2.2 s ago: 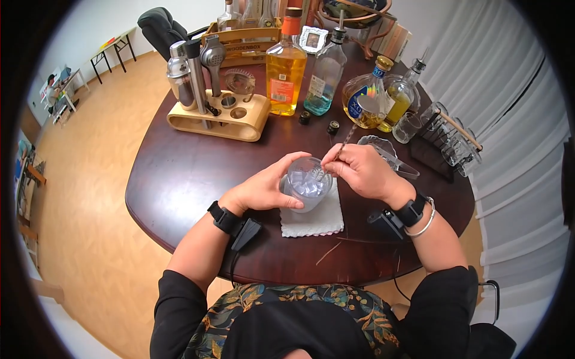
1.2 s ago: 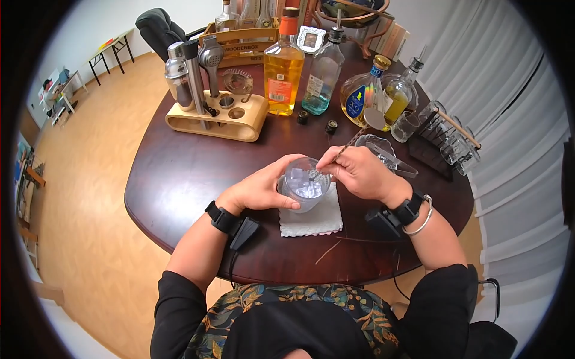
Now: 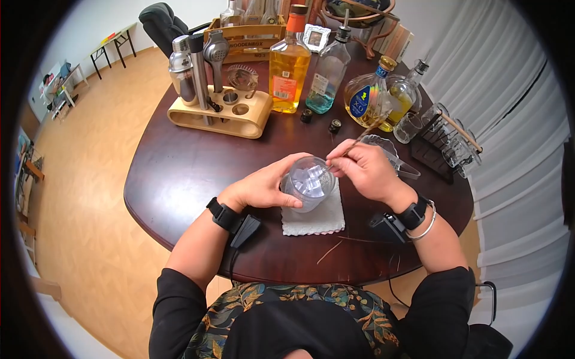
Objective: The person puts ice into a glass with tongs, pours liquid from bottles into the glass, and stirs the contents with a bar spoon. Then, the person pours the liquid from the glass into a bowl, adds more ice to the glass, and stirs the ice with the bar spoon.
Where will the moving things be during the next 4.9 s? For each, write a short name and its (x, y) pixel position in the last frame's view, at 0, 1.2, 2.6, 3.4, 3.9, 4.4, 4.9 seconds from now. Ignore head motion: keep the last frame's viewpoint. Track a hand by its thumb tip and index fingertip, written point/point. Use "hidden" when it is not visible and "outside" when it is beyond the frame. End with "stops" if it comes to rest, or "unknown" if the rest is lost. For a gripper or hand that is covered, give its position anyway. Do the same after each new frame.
twisted metal bar spoon: (347, 150) (334, 180) (290, 173) (372, 148) (340, 161) (368, 170) (389, 167)
left hand: (301, 209)/(313, 156) (300, 208)/(306, 147) (299, 210)/(306, 158) (300, 212)/(310, 160) (302, 213)/(302, 160) (303, 211)/(305, 158) (313, 210)/(311, 158)
right hand: (337, 159)/(331, 160) (337, 195)/(334, 182) (339, 176)/(287, 157) (443, 95)/(422, 121) (403, 141)/(346, 154) (424, 147)/(390, 160) (437, 126)/(397, 152)

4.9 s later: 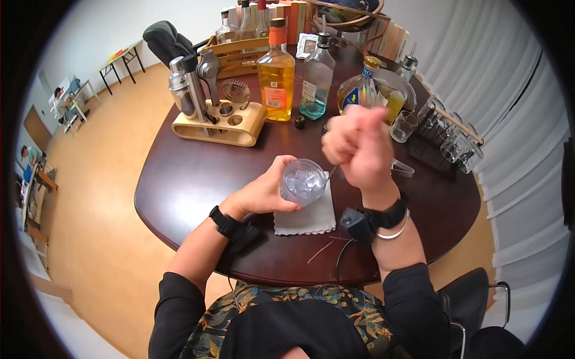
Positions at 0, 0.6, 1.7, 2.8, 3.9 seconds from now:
twisted metal bar spoon: (344, 157) (359, 160) (352, 151) stops
right hand: (386, 109)/(356, 143) (393, 142)/(358, 162) (373, 137)/(345, 149) (383, 132)/(354, 155) (383, 133)/(353, 153)

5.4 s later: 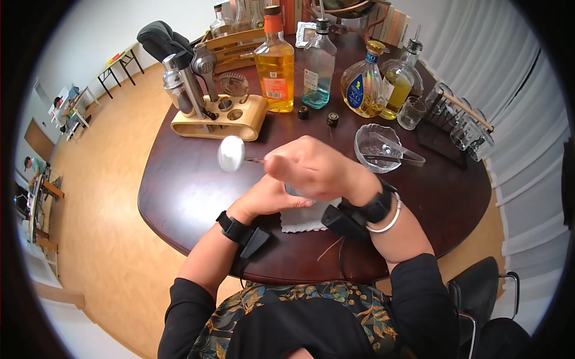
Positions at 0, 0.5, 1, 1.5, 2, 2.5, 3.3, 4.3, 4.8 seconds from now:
clear textured glass with ice: (297, 188) (306, 176) (304, 175) (302, 175) (305, 174) stops
twisted metal bar spoon: (280, 165) (343, 144) (352, 152) (294, 176) (348, 147) (358, 156) (335, 140) (335, 157) (340, 143)
left hand: (310, 212)/(307, 164) (308, 202)/(300, 150) (306, 201)/(299, 150) (305, 203)/(298, 149) (305, 203)/(303, 148) (311, 206)/(297, 147) (310, 204)/(300, 145) (311, 198)/(297, 145) (308, 199)/(304, 144)
right hand: (264, 164)/(290, 179) (368, 116)/(349, 148) (401, 127)/(366, 155) (296, 178)/(301, 189) (386, 125)/(356, 154) (404, 150)/(365, 168) (362, 113)/(341, 145) (376, 164)/(346, 168) (374, 114)/(350, 145)

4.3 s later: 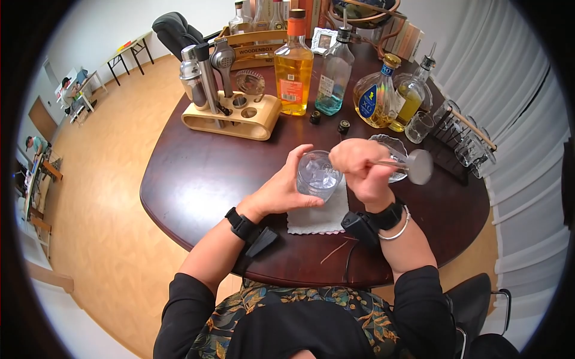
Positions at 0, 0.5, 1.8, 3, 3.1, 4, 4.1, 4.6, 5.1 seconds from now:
twisted metal bar spoon: (358, 162) (360, 150) (361, 143) (317, 70) (302, 69) (224, 126) stops
single clear ice cube: hidden hidden hidden hidden hidden hidden hidden (357, 166) (341, 132)
left hand: (321, 202)/(312, 148) (319, 202)/(319, 148) (315, 201)/(319, 151) (310, 205)/(315, 155) (310, 205)/(315, 156) (311, 208)/(312, 150) (318, 207)/(315, 151) (330, 198)/(320, 152) (329, 200)/(319, 155)
right hand: (396, 172)/(362, 174) (392, 125)/(365, 153) (391, 113)/(369, 144) (329, 44)/(319, 54) (316, 47)/(308, 56) (338, 119)/(331, 121) (356, 144)/(347, 143) (338, 200)/(333, 165) (335, 203)/(334, 169)

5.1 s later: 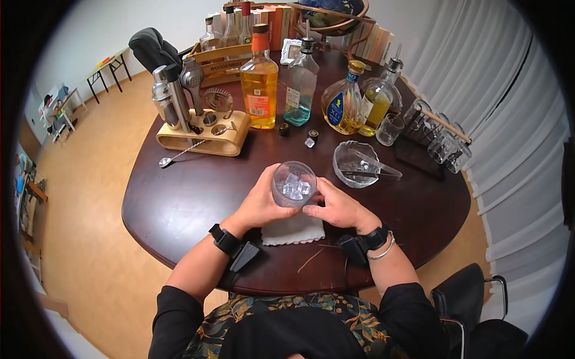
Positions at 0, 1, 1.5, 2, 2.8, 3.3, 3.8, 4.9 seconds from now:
clear textured glass with ice: (294, 186) (287, 182) (305, 179) (296, 174) (291, 169) (296, 173) (295, 157) (301, 150)
single clear ice cube: (310, 142) (289, 125) stops
left hand: (298, 210)/(286, 167) (294, 204)/(281, 162) (259, 168)/(265, 147) (249, 156)/(259, 151) (240, 150)/(245, 143) (247, 154)/(251, 146) (241, 150)/(247, 159) (231, 146)/(237, 152)
right hand: (304, 212)/(302, 179) (300, 220)/(302, 172) (301, 194)/(305, 165) (296, 191)/(311, 149) (287, 191)/(298, 150) (286, 194)/(299, 158) (282, 180)/(301, 144) (287, 171)/(310, 140)

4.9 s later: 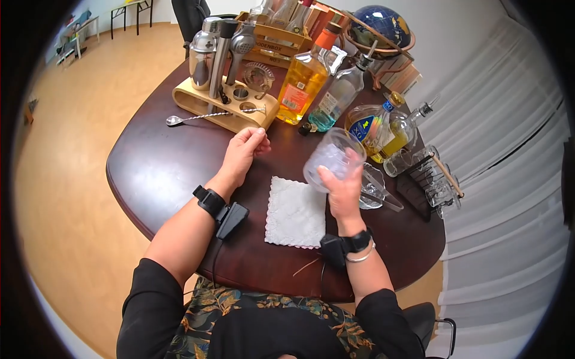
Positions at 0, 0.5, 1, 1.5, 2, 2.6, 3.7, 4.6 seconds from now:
clear textured glass with ice: (334, 160) (327, 182) (323, 168) (333, 171) (317, 181) (331, 173) stops
left hand: (262, 130)/(266, 139) (267, 135)/(271, 141) (271, 138)/(274, 143) (272, 138)/(275, 144) (277, 143)/(278, 148) stops
right hand: (317, 176)/(344, 152) (316, 197)/(331, 165) (311, 186)/(334, 156) (319, 184)/(339, 157) (317, 192)/(321, 165) (322, 186)/(339, 159) (321, 188)/(347, 160) (320, 195)/(341, 161)

